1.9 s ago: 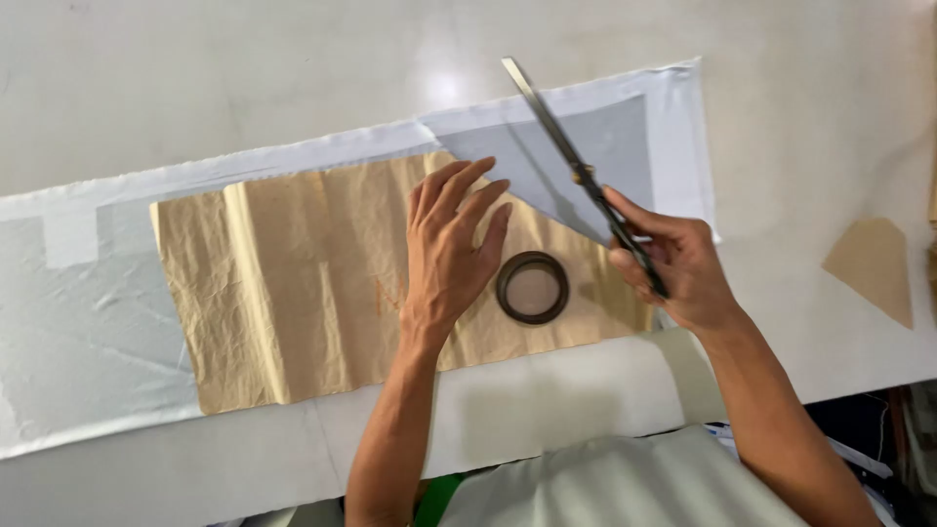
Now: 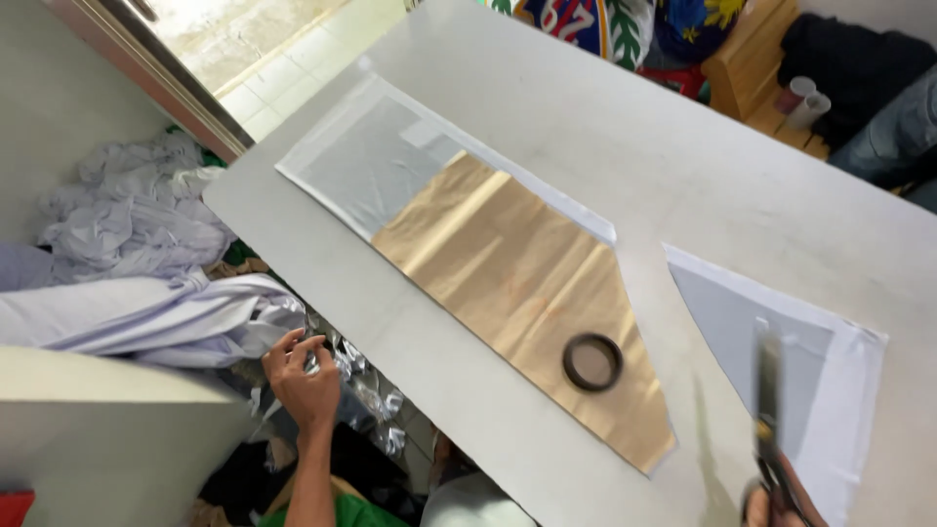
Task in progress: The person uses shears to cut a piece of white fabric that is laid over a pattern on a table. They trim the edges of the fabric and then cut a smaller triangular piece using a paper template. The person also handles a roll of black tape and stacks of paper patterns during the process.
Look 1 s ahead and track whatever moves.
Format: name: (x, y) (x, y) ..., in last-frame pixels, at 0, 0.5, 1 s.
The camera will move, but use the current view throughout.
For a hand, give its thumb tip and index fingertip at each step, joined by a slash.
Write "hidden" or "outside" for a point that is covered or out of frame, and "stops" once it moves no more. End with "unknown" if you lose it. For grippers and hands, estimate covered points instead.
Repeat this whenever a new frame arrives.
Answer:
left hand: (315, 342)/(321, 337) (285, 240)/(288, 236) (283, 255)/(288, 242)

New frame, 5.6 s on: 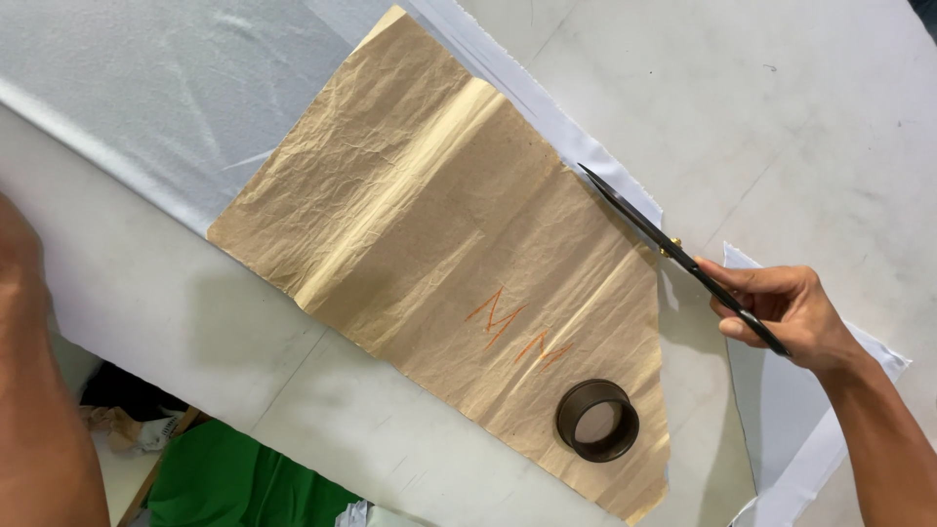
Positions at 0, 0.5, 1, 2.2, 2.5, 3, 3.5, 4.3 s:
black tailor's shears: (671, 249) (658, 235) (645, 236) (651, 223) (645, 224) (644, 226) (633, 212) (620, 193)
large brown paper pattern: (461, 263) (461, 263) (461, 263) (570, 346) (596, 366) stops
right hand: (721, 327)/(699, 263) (704, 311)/(683, 250) (693, 310)/(672, 249) (709, 291)/(677, 234) (695, 301)/(670, 242) (692, 306)/(676, 243) (679, 293)/(665, 231) (664, 273)/(651, 210)

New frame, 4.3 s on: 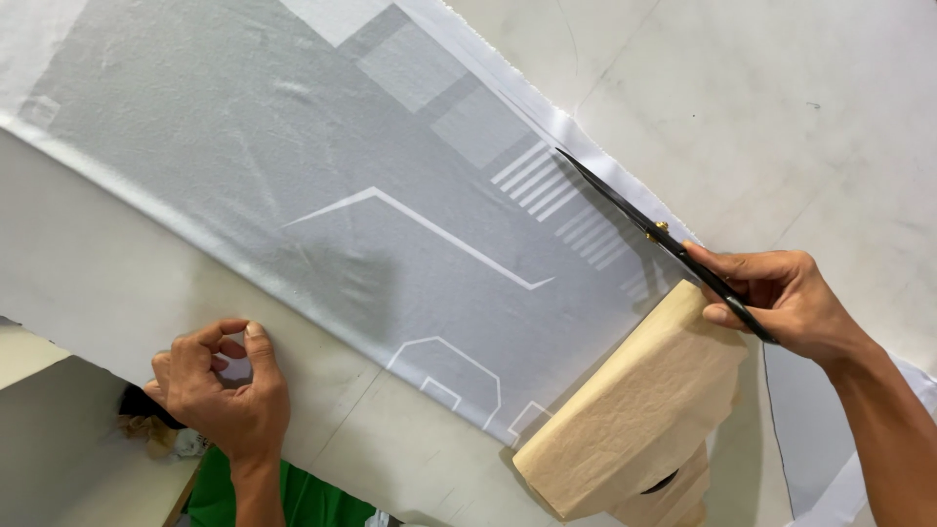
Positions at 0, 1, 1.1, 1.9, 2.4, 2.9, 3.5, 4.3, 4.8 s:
black tailor's shears: (657, 233) (617, 196) (618, 196) (584, 162) (568, 150) (553, 137) (525, 105) (502, 87) (552, 115)
right hand: (704, 314)/(689, 249) (666, 276)/(653, 215) (666, 273)/(652, 213) (632, 246)/(619, 183) (616, 230)/(598, 170) (603, 214)/(586, 152) (573, 186)/(556, 125) (551, 168)/(533, 105) (608, 198)/(584, 135)

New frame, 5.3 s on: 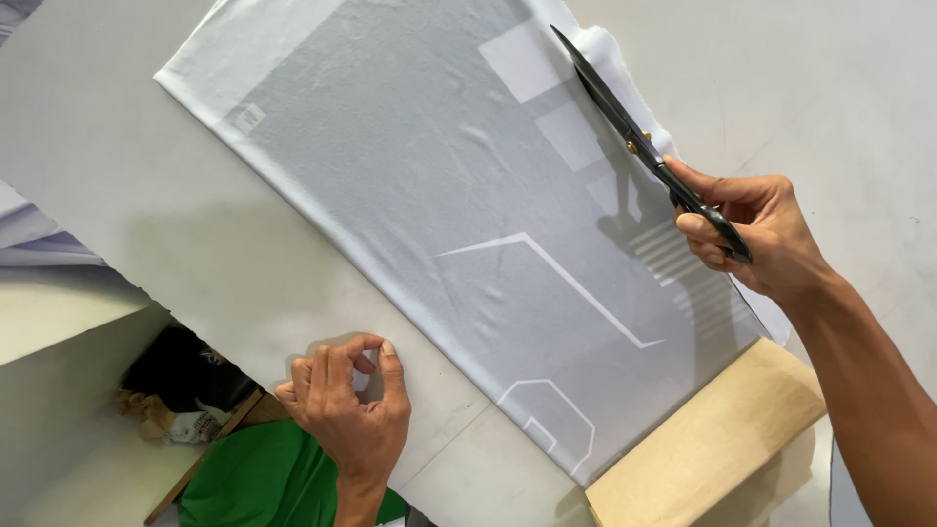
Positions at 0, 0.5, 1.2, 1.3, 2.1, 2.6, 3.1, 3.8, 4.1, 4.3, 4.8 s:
black tailor's shears: (640, 143) (640, 139) (622, 114) (621, 115) (610, 87) (593, 68) (587, 57) (566, 32) (553, 18) (549, 21) outside
right hand: (683, 223)/(666, 167) (681, 220)/(664, 159) (659, 199)/(647, 140) (656, 200)/(645, 139) (647, 170)/(634, 116) (627, 154)/(615, 98) (623, 140)/(610, 87) (606, 114)/(593, 60) (592, 103)/(579, 47) (586, 105)/(575, 48) (566, 84)/(558, 27)

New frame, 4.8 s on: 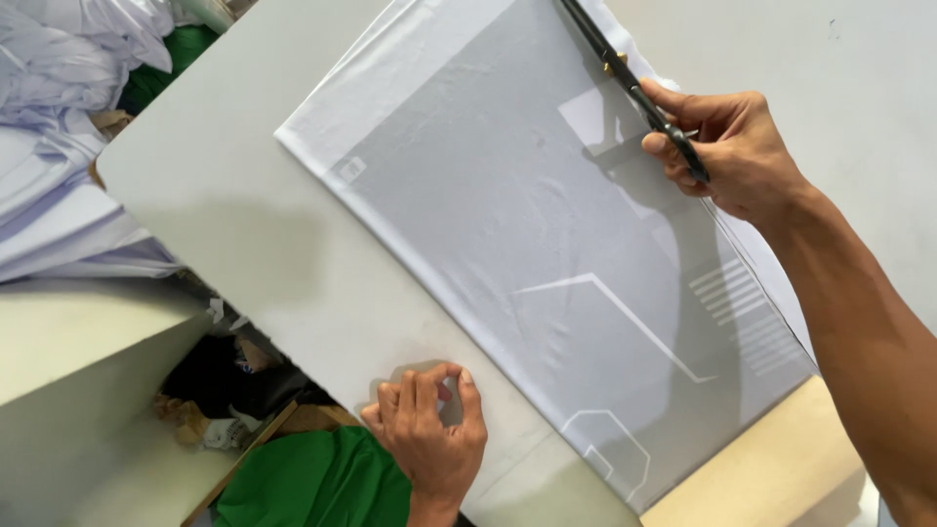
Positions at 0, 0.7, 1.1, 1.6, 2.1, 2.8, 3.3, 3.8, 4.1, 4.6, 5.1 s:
black tailor's shears: (615, 64) (711, 402) outside outside (679, 452) (568, 426) (475, 353) (307, 322) (218, 306) (260, 259) (268, 247)
left hand: (462, 376)/(460, 381) (471, 410)/(467, 413) (473, 422)/(468, 423) (466, 424)/(465, 426) (402, 505)/(403, 519) (239, 356)/(234, 359) (140, 73)/(131, 85) (296, 57)/outside (282, 122)/(350, 20) stops
right hand: (644, 144)/(634, 91) (674, 485)/(723, 416) outside outside (581, 464)/(626, 437) (527, 487)/(545, 425) (441, 420)/(438, 359) unknown

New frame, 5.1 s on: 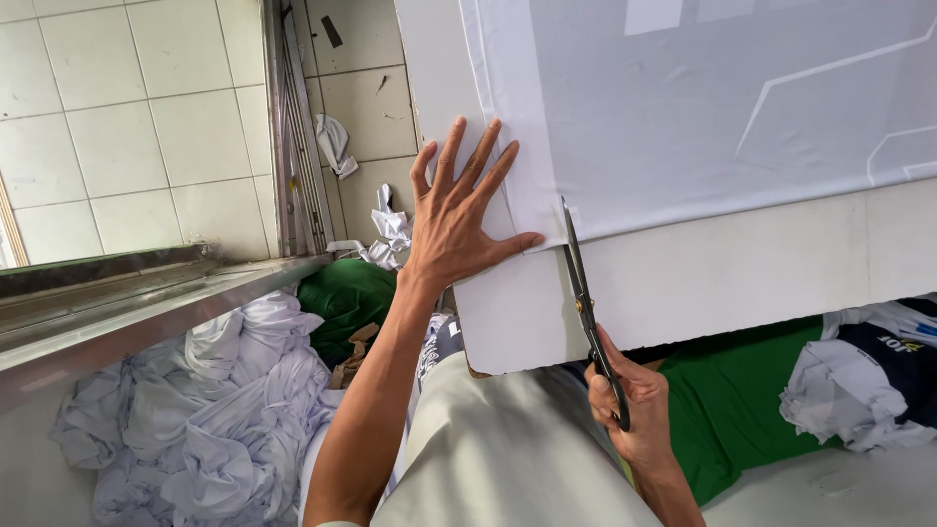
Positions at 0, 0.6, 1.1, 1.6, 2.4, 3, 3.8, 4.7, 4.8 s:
black tailor's shears: (584, 306) (579, 286) (577, 272) (570, 251) (569, 219) (562, 191) (554, 137) (548, 106) (549, 101)
right hand: (588, 382)/(598, 330) (589, 355)/(592, 309) (591, 339)/(589, 296) (580, 319)/(584, 278) (584, 282)/(579, 247) (575, 254)/(573, 218) (573, 192)/(558, 184) (566, 157)/(559, 137) (568, 150)/(558, 132)

